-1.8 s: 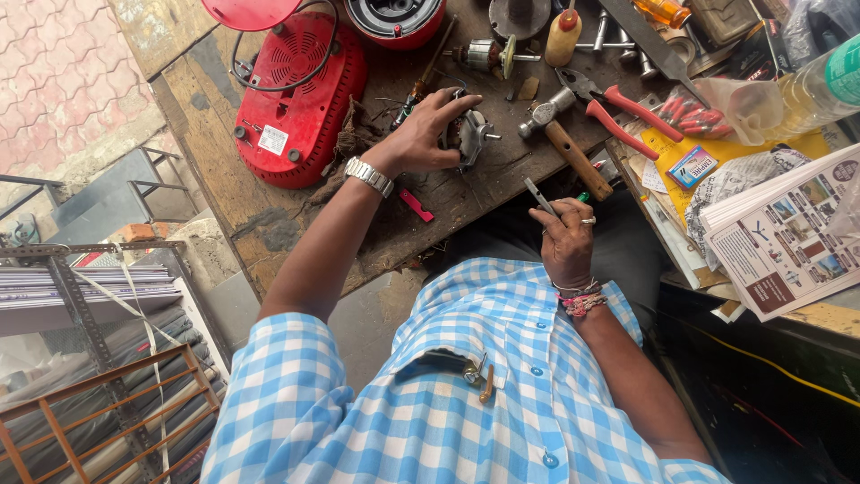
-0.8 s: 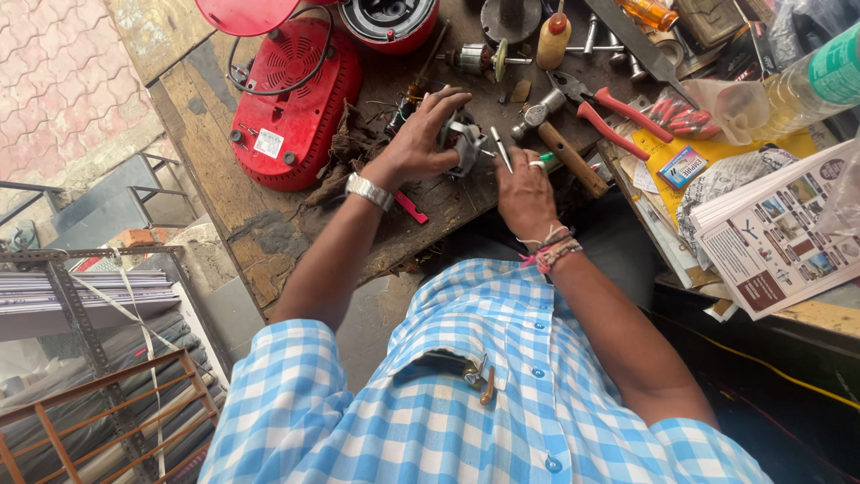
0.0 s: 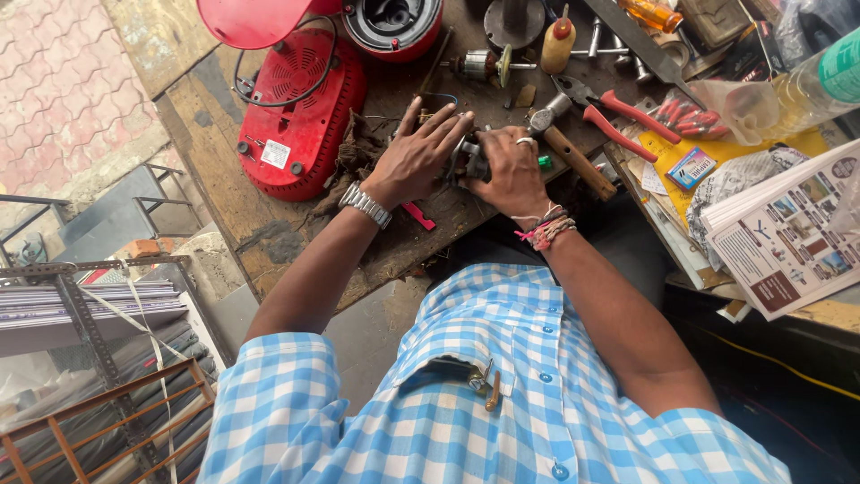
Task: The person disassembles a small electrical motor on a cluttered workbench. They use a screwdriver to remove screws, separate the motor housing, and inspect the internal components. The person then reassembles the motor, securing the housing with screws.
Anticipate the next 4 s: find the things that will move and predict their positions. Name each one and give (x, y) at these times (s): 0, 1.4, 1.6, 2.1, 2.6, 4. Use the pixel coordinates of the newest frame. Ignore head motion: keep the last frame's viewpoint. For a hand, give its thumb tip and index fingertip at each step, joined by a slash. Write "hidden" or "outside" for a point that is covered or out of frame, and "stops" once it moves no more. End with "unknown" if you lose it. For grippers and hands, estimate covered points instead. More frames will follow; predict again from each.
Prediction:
steel tubular socket spanner: (487, 145) (487, 145) (487, 145) (487, 145) (505, 150) (472, 146)
green-handled screwdriver: (543, 161) (543, 161) (543, 161) (543, 161) hidden (491, 173)
left hand: (435, 165)/(467, 111) (440, 175)/(450, 132) (438, 172)/(448, 131) (436, 182)/(452, 126) (480, 175)/(438, 96) (486, 160)/(461, 101)
right hand: (464, 182)/(482, 131) (454, 196)/(483, 144) (454, 194)/(478, 144) (514, 168)/(521, 140) (515, 170)/(511, 154) (505, 139)/(505, 135)

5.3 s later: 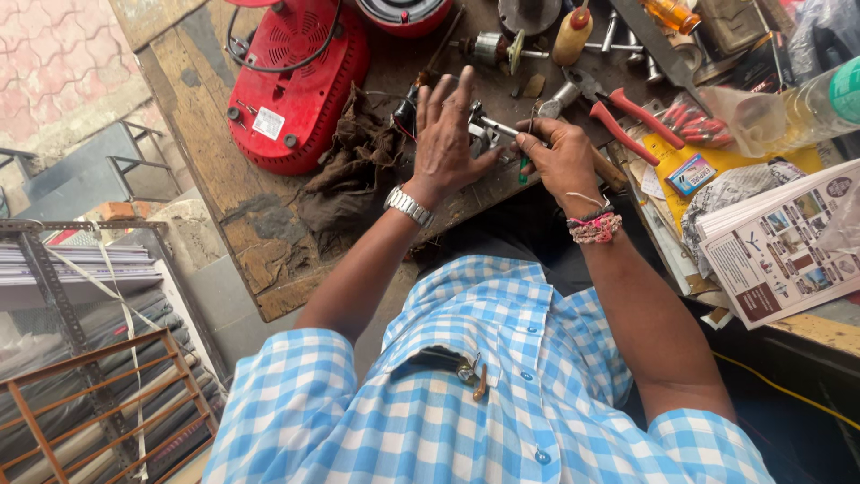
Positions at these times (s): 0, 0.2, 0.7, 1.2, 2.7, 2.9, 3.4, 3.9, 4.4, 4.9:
steel tubular socket spanner: (504, 129) (505, 130) (506, 133) (504, 127) (516, 170) (508, 169) (499, 161) (494, 167) (492, 169) (514, 166)
green-handled screwdriver: (523, 164) (525, 163) (546, 104) (526, 161) (521, 201) (512, 199) (514, 194) (529, 136) (533, 139) (521, 194)
left hand: (498, 150)/(457, 71) (488, 144)/(432, 65) (484, 141)/(437, 64) (486, 140)/(443, 70) (488, 114)/(451, 56) (488, 114)/(451, 56) (488, 112)/(451, 55) (487, 112)/(449, 57) (488, 110)/(450, 53) (493, 106)/(454, 52)
right hand: (519, 136)/(515, 127) (520, 134)/(516, 127) (515, 137)/(505, 135) (519, 131)/(515, 129) (509, 170)/(506, 165) (502, 165)/(498, 166) (510, 159)/(504, 166) (503, 181)/(493, 173) (503, 184)/(492, 176) (512, 164)/(508, 161)

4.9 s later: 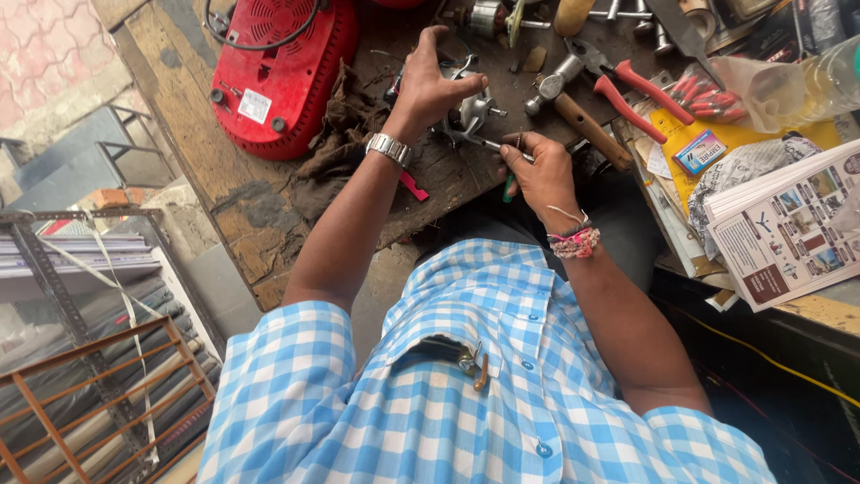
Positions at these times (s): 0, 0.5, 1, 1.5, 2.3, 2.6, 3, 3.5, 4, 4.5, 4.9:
steel tubular socket spanner: (504, 151) (490, 146) (497, 155) (483, 150) (544, 108) (493, 91) (485, 92) (504, 83) (489, 93) stops
green-handled screwdriver: (511, 181) (507, 186) (504, 190) (500, 188) (550, 156) (515, 136) (507, 134) (522, 129) (509, 139) stops
left hand: (484, 86)/(441, 29) (482, 84)/(437, 28) (479, 87)/(439, 31) (478, 90)/(435, 35) (474, 96)/(432, 32) (468, 103)/(436, 42) (466, 108)/(439, 50) stops
right hand: (504, 147)/(501, 143) (493, 147)/(488, 144) (498, 156)/(491, 150) (503, 147)/(495, 151) (547, 124)/(544, 111) (509, 95)/(502, 91) (502, 91)/(494, 96) (517, 89)/(510, 84) (508, 92)/(499, 97) (505, 88)/(496, 98) (505, 88)/(493, 91)

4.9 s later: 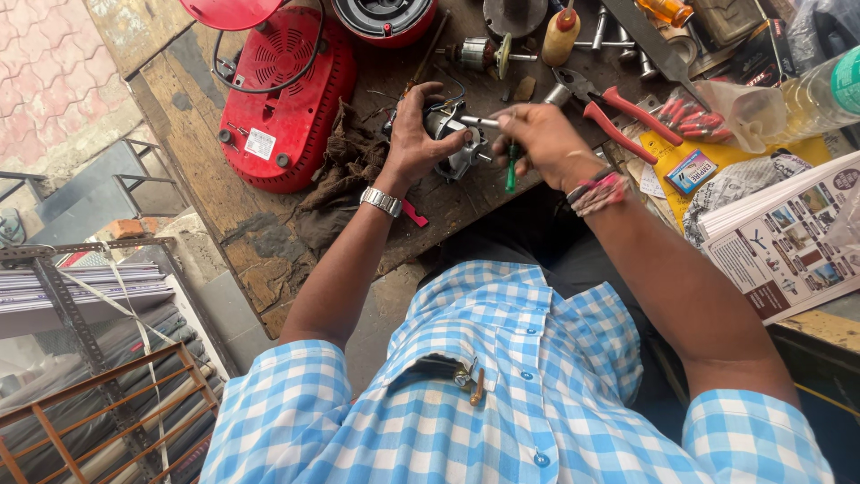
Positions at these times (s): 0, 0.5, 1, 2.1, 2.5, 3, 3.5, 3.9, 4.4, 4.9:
steel tubular socket spanner: (484, 122) (535, 122) (503, 168) (517, 164) stops
green-handled screwdriver: (511, 167) (526, 167) (540, 168) (507, 165) stops
right hand: (502, 121)/(491, 124) (535, 137)/(537, 116) (518, 185)/(504, 164) (463, 126)/(468, 128) stops

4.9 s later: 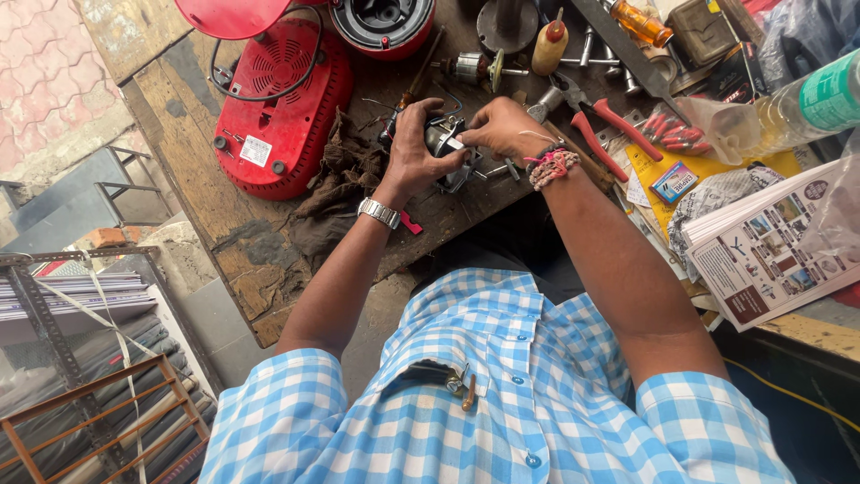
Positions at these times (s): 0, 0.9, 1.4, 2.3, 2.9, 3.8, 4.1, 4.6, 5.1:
left hand: (465, 159)/(440, 103) (464, 168)/(441, 111) (466, 168)/(440, 111) (467, 169)/(440, 112) (465, 167)/(440, 110) (461, 154)/(430, 103) (464, 144)/(430, 99) stops
right hand: (461, 138)/(469, 142) (464, 144)/(473, 148) (463, 144)/(471, 143) (463, 149)/(472, 146) (463, 142)/(473, 143) (519, 145)/(526, 143) (478, 193)/(483, 188) (457, 181)/(458, 190) (454, 185)/(456, 191)

